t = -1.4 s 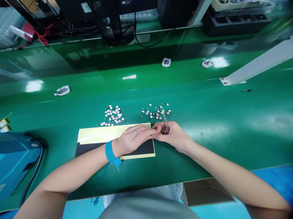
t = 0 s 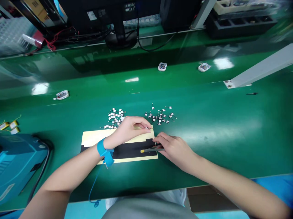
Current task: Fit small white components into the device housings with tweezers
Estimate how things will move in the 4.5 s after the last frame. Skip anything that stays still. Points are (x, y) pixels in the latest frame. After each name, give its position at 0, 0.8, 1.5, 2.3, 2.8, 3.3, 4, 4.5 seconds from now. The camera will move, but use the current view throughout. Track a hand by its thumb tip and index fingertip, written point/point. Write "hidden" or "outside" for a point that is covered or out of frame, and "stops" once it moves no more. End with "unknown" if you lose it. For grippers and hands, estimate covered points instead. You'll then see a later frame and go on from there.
metal tweezers with yellow end: (150, 150) (170, 127) (166, 123) (154, 151) (155, 154) (161, 141) (163, 123) (163, 125)
small white component: (147, 128) (152, 136) (153, 139) (159, 129) (159, 129) (159, 129) hidden hidden
small white component: hidden hidden hidden hidden (150, 127) (149, 128) (151, 136) (154, 139)
left hand: (152, 132)/(151, 130) (154, 141)/(150, 138) (156, 145)/(151, 140) (127, 119)/(124, 122) (152, 129)/(150, 127) (151, 130)/(155, 125) (153, 138)/(154, 135) (153, 140)/(155, 139)
right hand: (159, 146)/(155, 144) (153, 138)/(155, 140) (153, 138)/(156, 138) (155, 149)/(153, 147) (159, 145)/(154, 141) (159, 143)/(160, 143) (151, 136)/(155, 138) (151, 142)/(157, 141)

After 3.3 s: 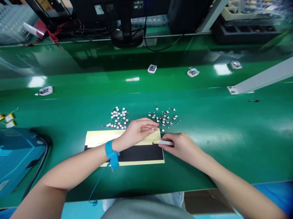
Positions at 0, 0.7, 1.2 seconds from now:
metal tweezers with yellow end: (163, 142) (169, 125) (169, 127)
small white component: (153, 129) (156, 137) (159, 141)
left hand: (155, 131)/(159, 127) (158, 139)/(159, 136) (158, 142)/(160, 140)
right hand: (161, 144)/(163, 145) (157, 138)/(160, 140) (157, 144)/(162, 142)

